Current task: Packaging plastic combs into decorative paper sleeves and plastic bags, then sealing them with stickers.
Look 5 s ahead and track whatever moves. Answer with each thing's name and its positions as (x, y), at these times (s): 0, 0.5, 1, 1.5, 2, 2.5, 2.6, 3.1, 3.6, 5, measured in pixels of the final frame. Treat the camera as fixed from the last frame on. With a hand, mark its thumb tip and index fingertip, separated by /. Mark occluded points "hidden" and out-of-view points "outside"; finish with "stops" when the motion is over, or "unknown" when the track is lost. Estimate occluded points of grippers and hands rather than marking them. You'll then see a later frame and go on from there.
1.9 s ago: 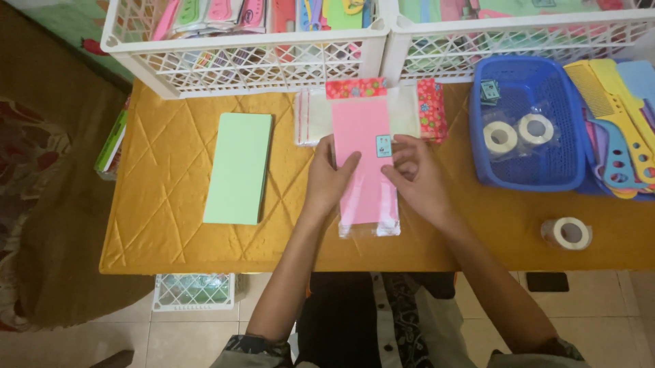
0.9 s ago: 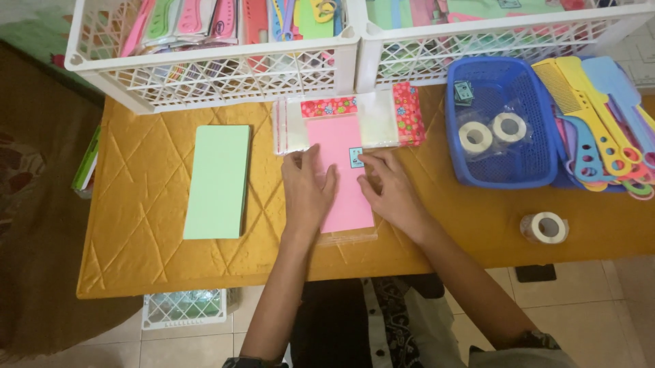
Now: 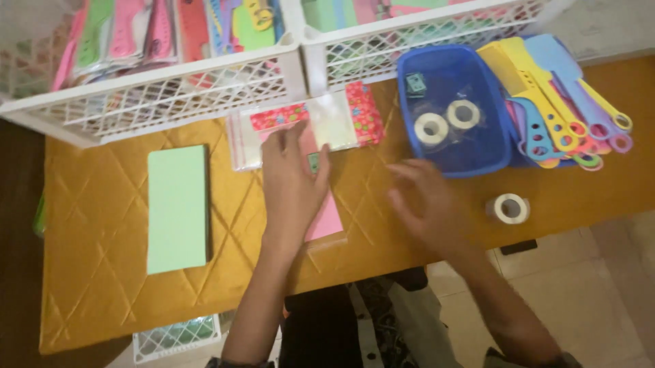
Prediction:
clear bag with pink card and floral header: (310, 179) (289, 180) (289, 180) (289, 180) (306, 180) (287, 156) (280, 152) (283, 151) (306, 157) (308, 161)
light blue comb: (561, 74) (574, 71) (585, 50) (410, 88) (340, 160) (388, 222) (378, 241) (350, 245) (321, 204) (298, 180)
left hand: (324, 147)/(304, 120) (534, 95)/(565, 80) (549, 102)/(581, 76) (390, 144)/(412, 116) (297, 198)/(267, 186) (269, 177)/(259, 197) (267, 176)/(263, 182) (273, 180)/(265, 195) (301, 192)/(289, 190) (301, 195)/(292, 186)
right hand: (392, 193)/(389, 164) (571, 96)/(586, 90) (592, 94)/(588, 77) (412, 152)/(422, 107) (359, 204)/(355, 171) (408, 264)/(401, 234) (407, 284)/(396, 255) (386, 280)/(368, 256) (354, 242)/(368, 238) (351, 233)/(357, 225)

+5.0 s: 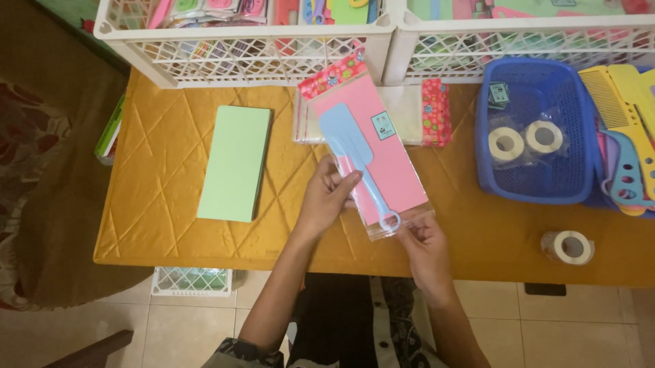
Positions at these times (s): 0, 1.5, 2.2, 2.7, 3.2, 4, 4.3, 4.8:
clear bag with pink card and floral header: (366, 146) (384, 176) (391, 149) (368, 149) (362, 152) (363, 148) stops
light blue comb: (357, 162) (373, 179) hidden hidden hidden hidden hidden hidden
left hand: (355, 176)/(347, 166) (387, 198)/(371, 181) (399, 162)/(385, 140) (360, 143)/(346, 134) (365, 224)/(335, 160) (388, 224)/(386, 216) stops
right hand: (395, 226)/(402, 220) (387, 156)/(385, 165) (393, 160)/(390, 131) (402, 171)/(403, 153) (401, 194)/(403, 181) (395, 192)/(394, 178) (394, 206)/(392, 178) (392, 206)/(392, 178)

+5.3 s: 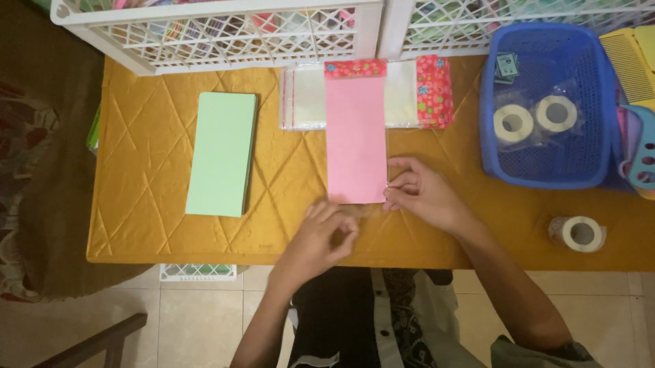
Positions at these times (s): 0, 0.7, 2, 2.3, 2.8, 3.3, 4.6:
thin clear adhesive backing strip: (366, 213) (231, 155) (150, 89) stops
left hand: (356, 239)/(355, 231) (188, 141)/(189, 143) (358, 232)/(361, 195) (353, 208)/(354, 199) (348, 197)/(343, 188) (353, 206)/(341, 191) (348, 190)/(336, 189)
right hand: (387, 197)/(387, 162) (388, 195)/(390, 161) (379, 215)/(362, 200) (382, 206)/(368, 188) (387, 194)/(382, 167) (388, 189)/(385, 158) (386, 186)/(384, 155)

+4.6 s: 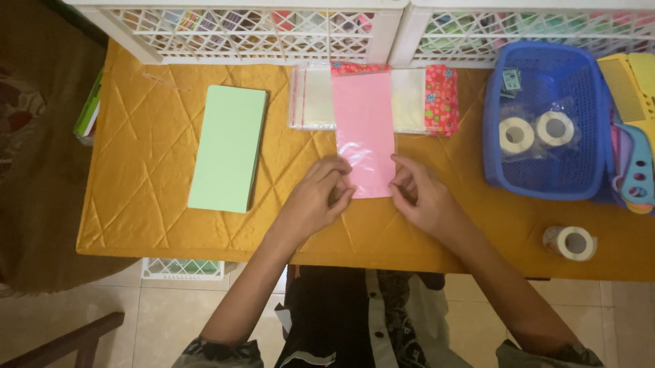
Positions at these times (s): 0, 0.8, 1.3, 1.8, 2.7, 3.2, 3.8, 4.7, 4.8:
clear bag with pink card and floral header: (364, 131) (366, 131) (365, 132) (365, 132) (362, 125) (367, 143) (367, 158) stops
left hand: (355, 193)/(342, 191) (347, 189)/(348, 178) (355, 193)/(351, 171) (352, 195)/(341, 157) (380, 190)/(376, 148) (354, 168)/(342, 137) (353, 174)/(347, 155) (540, 237)/(565, 248) (528, 236)/(562, 244)
right hand: (391, 190)/(393, 160) (406, 183)/(403, 164) (387, 188)/(409, 142) (393, 186)/(417, 142) (383, 141)/(381, 117) (366, 195)/(356, 171) (440, 232)/(441, 210) (548, 257)/(567, 238) (546, 255)/(561, 235)

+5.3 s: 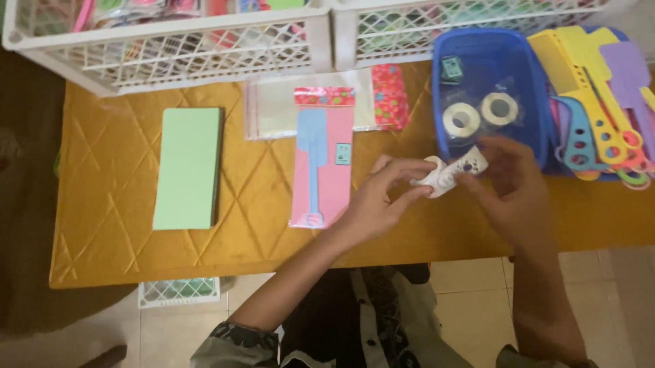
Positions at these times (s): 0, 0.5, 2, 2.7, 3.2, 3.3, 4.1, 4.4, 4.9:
roll of round stickers: (434, 178) (405, 172) (385, 200) (394, 211) (410, 174) (426, 161) (404, 146) (406, 157) (403, 146)
round white sticker with blue pattern: (468, 167) (423, 154) (418, 204) (410, 237) (409, 207) (409, 201) (408, 160) (411, 162) (405, 157)
left hand: (428, 191)/(433, 167) (406, 178)/(413, 162) (402, 198)/(401, 201) (416, 213)/(415, 194) (388, 130)/(406, 131) (399, 161)/(402, 136) (401, 168)/(393, 153) (405, 180)/(397, 162) (388, 163)/(391, 157)
right hand: (461, 177)/(486, 143) (433, 154)/(441, 136) (430, 205)/(425, 184) (425, 211)/(435, 203) (418, 189)/(443, 153) (431, 175)/(460, 140) (419, 160)/(424, 160) (427, 167)/(421, 170) (417, 160)/(413, 165)

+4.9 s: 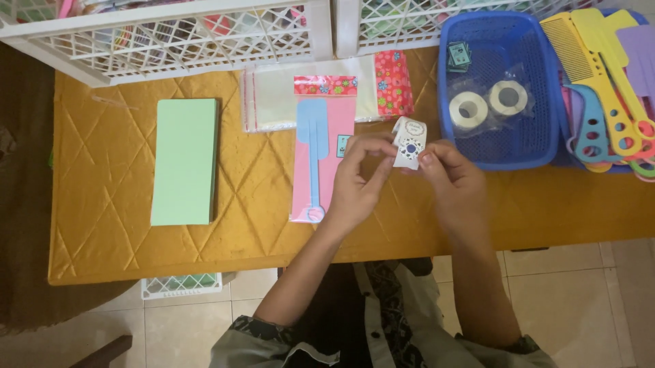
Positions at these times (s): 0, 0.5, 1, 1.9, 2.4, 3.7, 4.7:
roll of round stickers: (409, 138) (406, 135) (408, 140) (410, 147) (410, 147) (422, 131) (422, 131)
round white sticker with blue pattern: (410, 149) (409, 149) (408, 152) (420, 155) hidden (395, 167) (340, 184)
left hand: (393, 156)/(397, 149) (401, 163)/(401, 158) (401, 164)/(404, 157) (407, 171)/(399, 156) (408, 168)/(399, 164) (387, 173)/(386, 165) (301, 180)/(299, 174)
right hand: (423, 152)/(419, 157) (418, 155)/(423, 154) (408, 171)/(407, 151) (426, 167)/(426, 158) (436, 159)/(434, 153) (394, 173)/(399, 177) (349, 187)/(351, 181)

